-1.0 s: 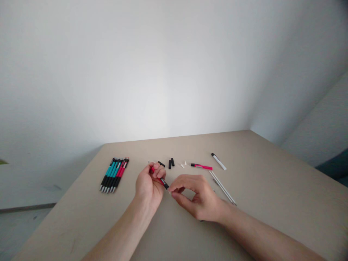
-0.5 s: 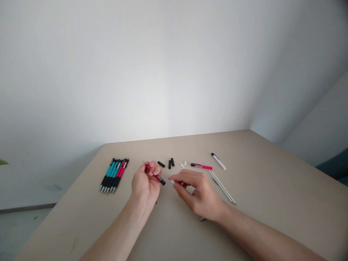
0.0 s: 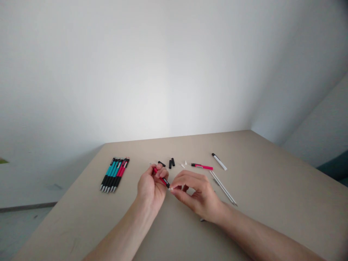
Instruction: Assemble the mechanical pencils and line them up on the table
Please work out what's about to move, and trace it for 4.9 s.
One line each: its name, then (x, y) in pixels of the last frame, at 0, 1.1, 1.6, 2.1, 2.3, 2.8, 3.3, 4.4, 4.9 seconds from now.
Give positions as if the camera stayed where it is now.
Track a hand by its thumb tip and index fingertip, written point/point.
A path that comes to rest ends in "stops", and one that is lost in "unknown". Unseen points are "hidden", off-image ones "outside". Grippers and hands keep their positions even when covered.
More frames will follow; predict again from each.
left hand: (157, 166)/(152, 167) (160, 167)/(156, 168) (161, 166)/(156, 167) (158, 164)/(154, 166) (155, 162)/(153, 166) (150, 162)/(152, 164) (153, 162)/(153, 164) (156, 158)/(159, 165) (152, 158)/(154, 161)
right hand: (174, 192)/(171, 191) (177, 197)/(173, 200) (177, 202)/(174, 205) (180, 193)/(184, 201) (182, 194)/(182, 198) (177, 190)/(184, 201) (175, 190)/(177, 199) (176, 203)/(184, 208) (179, 191)/(188, 205)

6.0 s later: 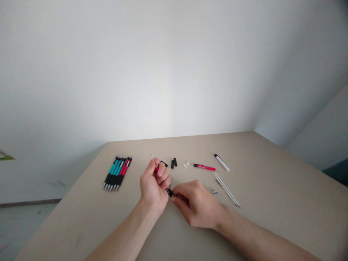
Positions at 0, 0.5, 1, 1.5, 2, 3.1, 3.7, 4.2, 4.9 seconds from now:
red pencil barrel with refill: (164, 182) (164, 175) (160, 170) (170, 182) (175, 192) (170, 185) (169, 188) (170, 191) (172, 194)
small white plastic plunger: hidden hidden (175, 184) (177, 184) (183, 176) (180, 184) (181, 188) stops
left hand: (156, 160)/(157, 165) (154, 158)/(155, 160) (149, 154)/(150, 156) (165, 161)/(166, 162) (183, 169)/(180, 175) (171, 163)/(175, 170) (178, 164)/(175, 174) (180, 166)/(177, 178) (181, 171)/(182, 178)
right hand: (176, 200)/(179, 206) (177, 190)/(175, 204) (178, 190)/(183, 202) (182, 188)/(186, 201) (183, 176)/(182, 190) (183, 182)/(185, 189) (201, 161)/(199, 165) (203, 171)/(205, 176) (208, 185)/(206, 188)

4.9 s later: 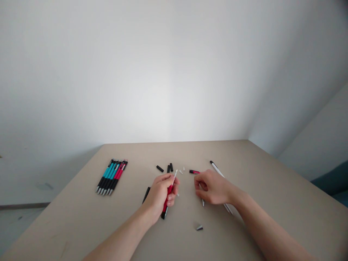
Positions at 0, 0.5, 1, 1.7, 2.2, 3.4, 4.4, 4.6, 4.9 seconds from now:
red pencil barrel with refill: (167, 200) (164, 193) (145, 180) (153, 180) (155, 181) (169, 187) (169, 197) (170, 197) (169, 200)
small white plastic plunger: (178, 195) (178, 195) (178, 195) (176, 193) (176, 192) (189, 187) hidden hidden hidden
thin black inner tube: hidden hidden (153, 202) (153, 202) (160, 200) (184, 176) (178, 183) stops
left hand: (177, 177)/(178, 183) (171, 170)/(170, 175) (152, 172)/(151, 177) (159, 176)/(154, 188) (161, 180)/(156, 194) (179, 178)/(175, 190) (178, 174)/(179, 190) (180, 174)/(179, 190) (184, 185)/(179, 191)
right hand: (203, 191)/(201, 195) (200, 197)/(195, 196) (186, 196)/(180, 194) (185, 197)/(179, 198) (184, 196)/(179, 198) (188, 174)/(181, 177) (182, 183)/(178, 181) (183, 183)/(178, 186) (183, 183)/(179, 185)

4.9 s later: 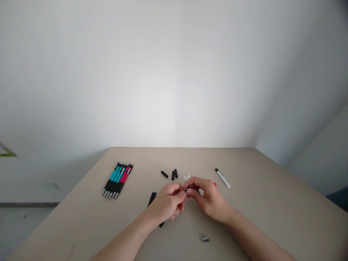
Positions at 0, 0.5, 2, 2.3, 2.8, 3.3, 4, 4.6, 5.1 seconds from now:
red pencil barrel with refill: (175, 207) (175, 206) (174, 207) (176, 205) (178, 202) hidden hidden hidden (169, 192)
thin black inner tube: (185, 191) (187, 189) (185, 191) (187, 188) hidden hidden (164, 176) (163, 176) (175, 182)
black rubber grip sleeve: (165, 174) (165, 174) (165, 174) (165, 174) (165, 174) (165, 174) (165, 174) (162, 171) (187, 185)
left hand: (189, 193)/(184, 198) (188, 190)/(183, 198) (188, 187)/(183, 198) (189, 188)/(184, 197) (188, 190)/(184, 204) (186, 190)/(183, 207) (164, 176)/(164, 168) (161, 176)/(164, 176) (188, 187)/(187, 191)
right hand: (189, 191)/(185, 193) (189, 192)/(185, 193) (184, 192)/(186, 194) (184, 191)/(187, 194) (185, 193)/(190, 204) (184, 191)/(192, 207) (185, 189)/(189, 205) (184, 190)/(188, 203) (188, 185)/(183, 184)

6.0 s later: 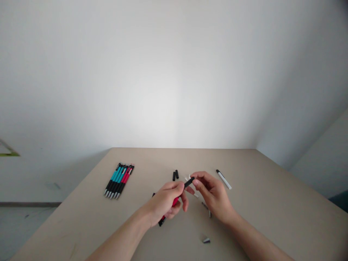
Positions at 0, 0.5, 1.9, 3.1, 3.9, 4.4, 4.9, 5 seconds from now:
black rubber grip sleeve: (189, 182) (191, 183) (189, 184) (185, 190) (179, 186) stops
left hand: (186, 183)/(194, 192) (188, 183)/(194, 190) (188, 187)/(193, 195) (189, 187)/(184, 197) (182, 180)/(180, 191) stops
right hand: (194, 180)/(191, 179) (195, 186)/(191, 180) (192, 181)/(189, 183) (185, 192)/(183, 196) (200, 189)/(201, 193) (215, 213)/(211, 209) (219, 211)/(214, 212) (219, 211)/(213, 211)

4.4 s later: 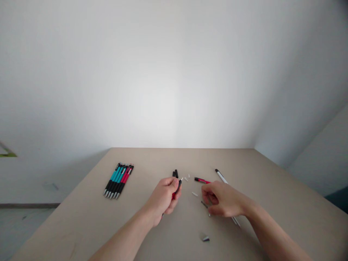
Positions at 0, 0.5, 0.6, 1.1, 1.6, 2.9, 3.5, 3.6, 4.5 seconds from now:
red pencil barrel with refill: (172, 198) (172, 199) (173, 199) (179, 189) (177, 191) (173, 202) (171, 206) (171, 206) (176, 211)
black rubber grip sleeve: (179, 186) (179, 185) (180, 186) (187, 190) (184, 195) (183, 186) (181, 188) (181, 188) (190, 195)
silver cone tip: (209, 214) (209, 214) (209, 214) (209, 214) (209, 214) hidden hidden hidden (197, 182)
left hand: (182, 178)/(179, 190) (180, 179)/(180, 190) (181, 179)/(181, 190) (189, 190)/(190, 195) (187, 200)/(189, 200) (186, 183)/(190, 190) (184, 184)/(185, 191) (184, 184)/(185, 191) (192, 192)/(198, 192)
right hand: (215, 211)/(210, 207) (218, 209)/(213, 210) (218, 209)/(212, 209) (210, 203)/(209, 206) (205, 196)/(205, 200) (215, 220)/(209, 215) (212, 215)/(208, 214) (211, 215)/(208, 212) (198, 179)/(193, 180)

